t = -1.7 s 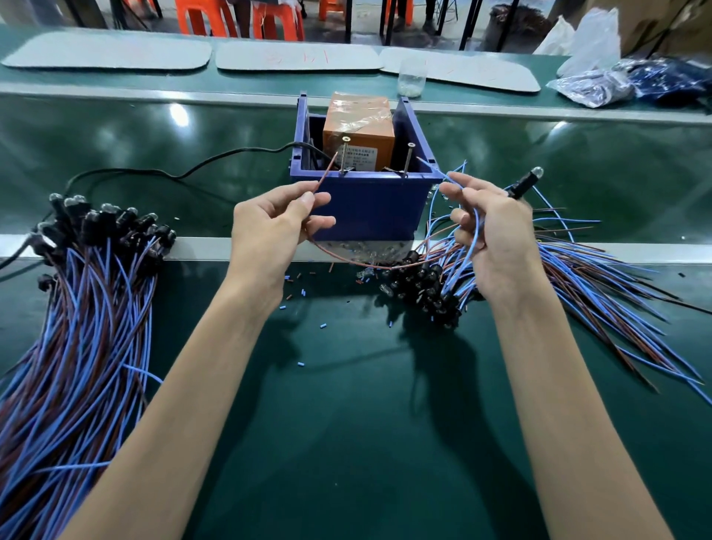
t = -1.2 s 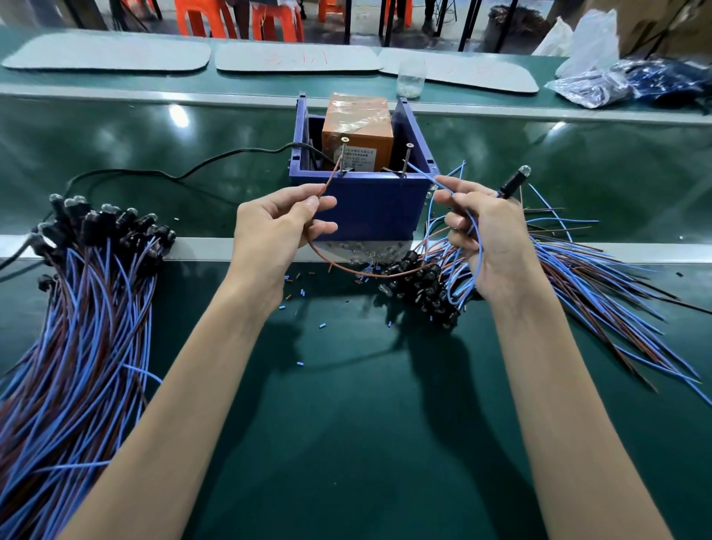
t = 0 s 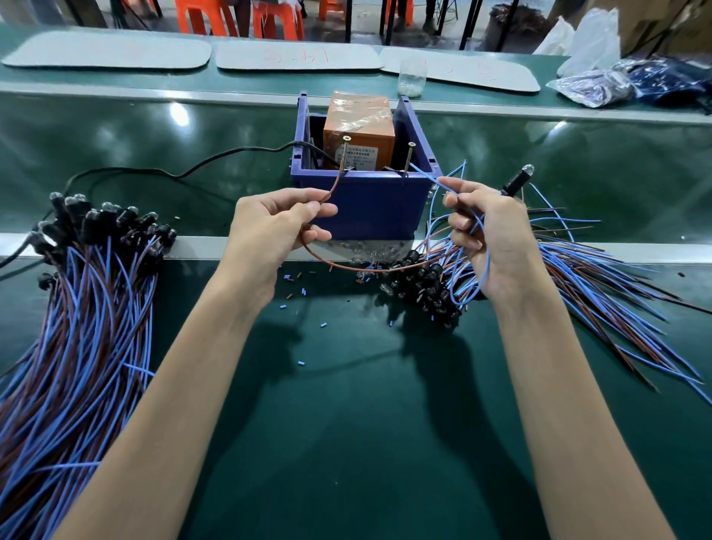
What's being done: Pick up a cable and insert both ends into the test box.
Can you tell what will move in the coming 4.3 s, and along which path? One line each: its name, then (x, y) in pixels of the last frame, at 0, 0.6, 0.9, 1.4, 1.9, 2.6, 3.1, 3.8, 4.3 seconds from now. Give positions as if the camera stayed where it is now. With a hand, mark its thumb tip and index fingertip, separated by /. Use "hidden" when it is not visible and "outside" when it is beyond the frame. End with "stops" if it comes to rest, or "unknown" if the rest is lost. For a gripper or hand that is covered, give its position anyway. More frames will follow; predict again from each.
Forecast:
blue and brown cable with black bulb socket: (445, 255) (445, 256) (429, 263) (356, 259) (337, 268) (302, 334) (291, 349) (263, 296) (262, 303)
left hand: (312, 206)/(328, 198) (312, 206)/(329, 198) (317, 198)/(329, 184) (382, 205)/(390, 221) (393, 193)/(398, 176) (407, 221)/(396, 226) (378, 228)/(390, 221) (374, 233)/(377, 240) (382, 216)/(380, 235)
right hand: (457, 203)/(437, 185) (456, 204)/(435, 187) (440, 198)/(417, 188) (382, 205)/(384, 216) (388, 210)/(378, 234) (395, 182)/(420, 234) (388, 197)/(389, 245) (390, 201)/(381, 233) (394, 207)/(417, 256)

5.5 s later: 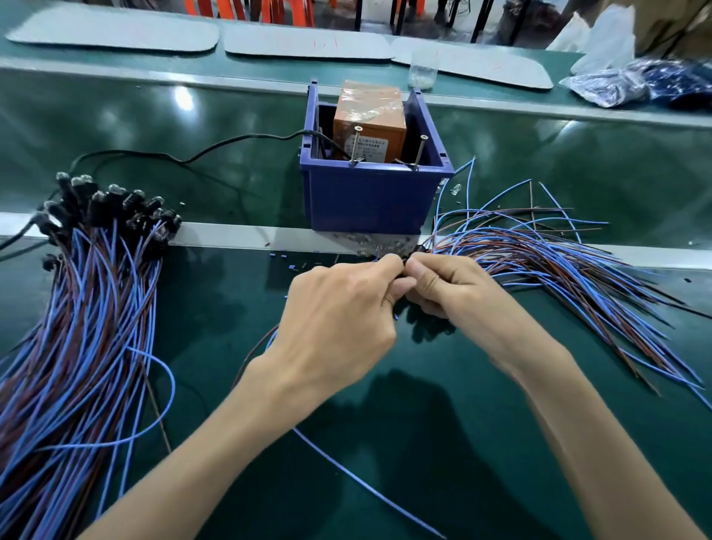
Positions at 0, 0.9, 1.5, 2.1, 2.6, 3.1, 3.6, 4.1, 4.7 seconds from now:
blue and brown cable with black bulb socket: (270, 337) (282, 415) (301, 362) (294, 350) (335, 353) (336, 351) (316, 365) (321, 364) (254, 440)
small clear bulb: hidden hidden hidden (386, 250) (427, 234) (433, 234) hidden hidden hidden
left hand: (398, 273)/(380, 298) (347, 260)/(343, 283) (371, 216)/(378, 245) (374, 241)/(383, 259) (410, 242)/(425, 253) (404, 235)/(422, 243) (400, 249)/(417, 264) (415, 257)/(407, 292) (412, 252)/(396, 295)
right hand: (398, 262)/(418, 295) (417, 261)/(425, 285) (389, 314)/(382, 298) (404, 265)/(392, 260) (433, 225)/(430, 209) (432, 231)/(442, 208) (431, 236)/(430, 245) (415, 254)/(407, 246) (409, 254)/(419, 273)

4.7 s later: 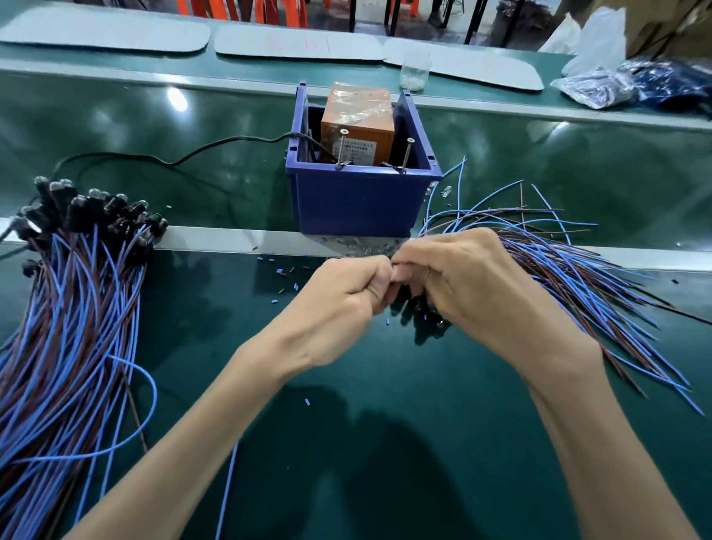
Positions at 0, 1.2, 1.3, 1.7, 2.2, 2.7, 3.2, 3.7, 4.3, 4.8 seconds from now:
blue and brown cable with black bulb socket: (235, 450) (429, 292) (422, 301) (399, 332) (394, 323) (422, 261) (428, 265) stops
left hand: (396, 258)/(382, 300) (264, 204)/(304, 194) (252, 196)/(302, 203) (357, 199)/(380, 237) (338, 204)/(375, 221) (301, 164)/(304, 152) (303, 180)/(320, 177) (303, 181)/(323, 178) (305, 184)/(326, 179) (307, 186)/(326, 181)
right hand: (394, 259)/(405, 278) (492, 166)/(481, 167) (476, 176)/(469, 187) (391, 181)/(362, 222) (395, 196)/(396, 204) (457, 182)/(448, 169) (444, 189)/(433, 179) (442, 190)/(428, 178) (444, 192)/(430, 182) (444, 194)/(430, 184)

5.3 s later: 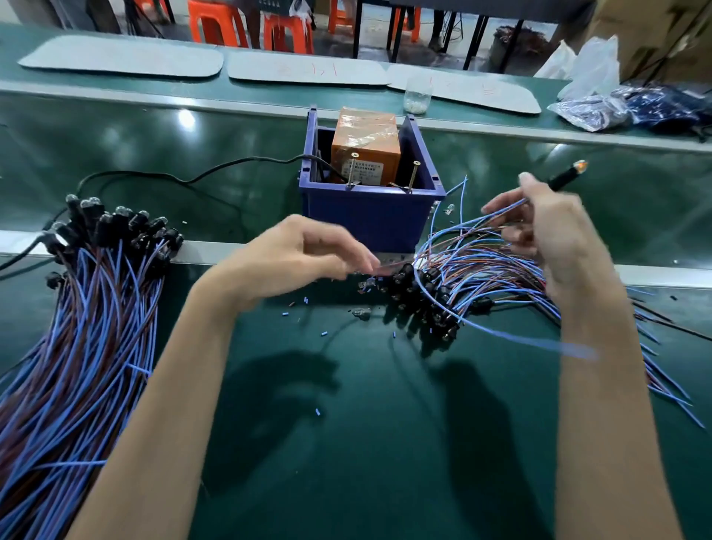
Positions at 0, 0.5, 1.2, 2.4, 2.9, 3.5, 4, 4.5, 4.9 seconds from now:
blue and brown cable with black bulb socket: (451, 232) (548, 156) hidden hidden hidden hidden hidden hidden hidden
blue and brown cable with black bulb socket: hidden hidden hidden (239, 235) (375, 216) (415, 286) (409, 325) (416, 302) (425, 296)
left hand: (346, 269)/(369, 272) (299, 275)/(309, 276) (209, 281)/(208, 253) (244, 248)/(247, 228) (379, 219)/(360, 223) (267, 171)/(314, 197) (388, 219)/(402, 262) (336, 194)/(351, 228) (315, 212)/(325, 185)
right hand: (524, 175)/(488, 209) (556, 163)/(550, 123) (445, 240)/(430, 228) (337, 259)/(327, 263) (393, 185)/(379, 206) (455, 188)/(454, 206) (391, 201)/(378, 219) (420, 204)/(397, 214) (441, 214)/(422, 193)

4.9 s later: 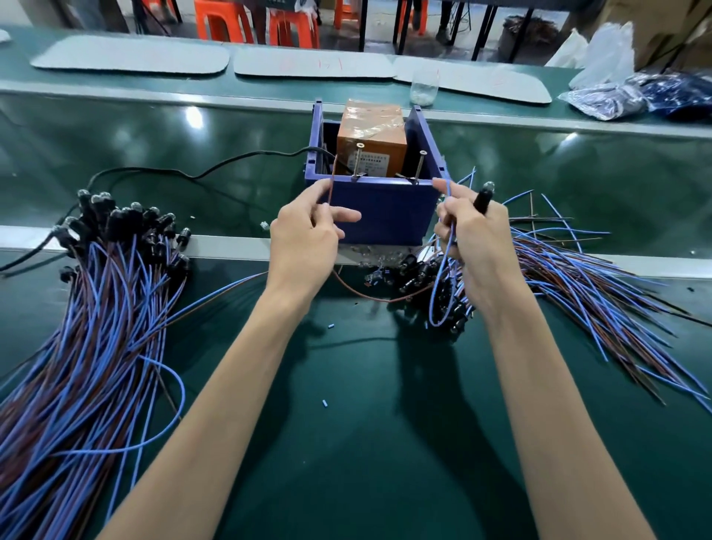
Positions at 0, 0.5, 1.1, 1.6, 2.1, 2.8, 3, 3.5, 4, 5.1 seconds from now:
blue and brown cable with black bulb socket: (432, 287) (448, 267) (448, 268) (447, 266) (447, 266) (426, 265) (438, 202) (529, 166) hidden hidden
blue and brown cable with black bulb socket: (195, 304) (195, 304) (195, 304) (195, 304) (195, 304) (195, 304) (195, 304) (195, 304) (276, 269) (308, 263)
left hand: (321, 203)/(331, 176) (322, 197)/(336, 182) (319, 199)/(337, 185) (311, 203)/(331, 193) (311, 206)/(331, 194) (314, 260)/(339, 274) (291, 259)/(315, 263) (271, 288)/(265, 269) (273, 279)/(270, 276) (381, 182)/(404, 230)
right hand: (448, 204)/(429, 183) (455, 200)/(443, 187) (455, 201)/(437, 185) (452, 193)/(437, 187) (449, 194)/(437, 191) (500, 157)/(472, 198) (532, 144)/(502, 172) (525, 156)/(515, 142) (476, 257)/(440, 230) (425, 172)/(405, 173)

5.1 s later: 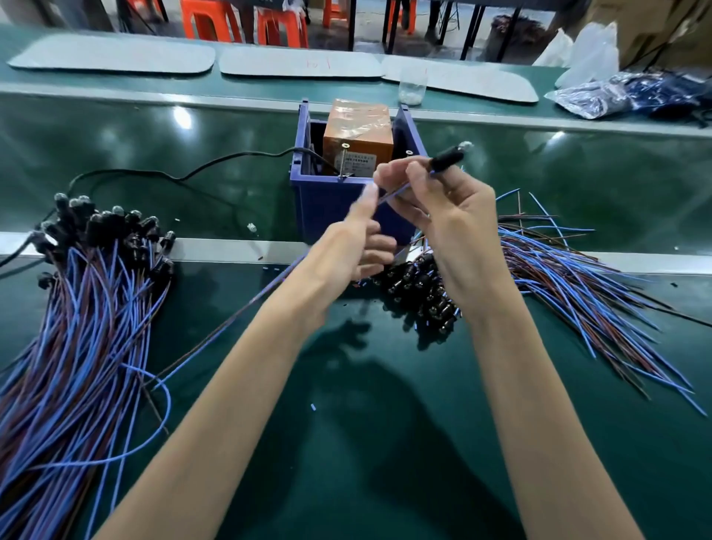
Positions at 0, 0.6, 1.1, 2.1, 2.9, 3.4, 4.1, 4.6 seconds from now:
blue and brown cable with black bulb socket: (291, 267) (399, 259) (407, 319) (403, 319) (390, 310) (406, 299) stops
left hand: (367, 183)/(392, 231) (256, 184)/(286, 185) (387, 200)/(383, 240) (372, 192)/(368, 233) (331, 177)/(344, 186) (316, 185)/(328, 182) (311, 202)/(326, 190) (311, 206)/(329, 190)
right hand: (411, 173)/(391, 174) (456, 161)/(467, 188) (438, 164)/(406, 187) (407, 177)/(398, 180) (425, 179)/(423, 186) (453, 172)/(444, 164) (440, 198)/(426, 190) (443, 198)/(426, 188)

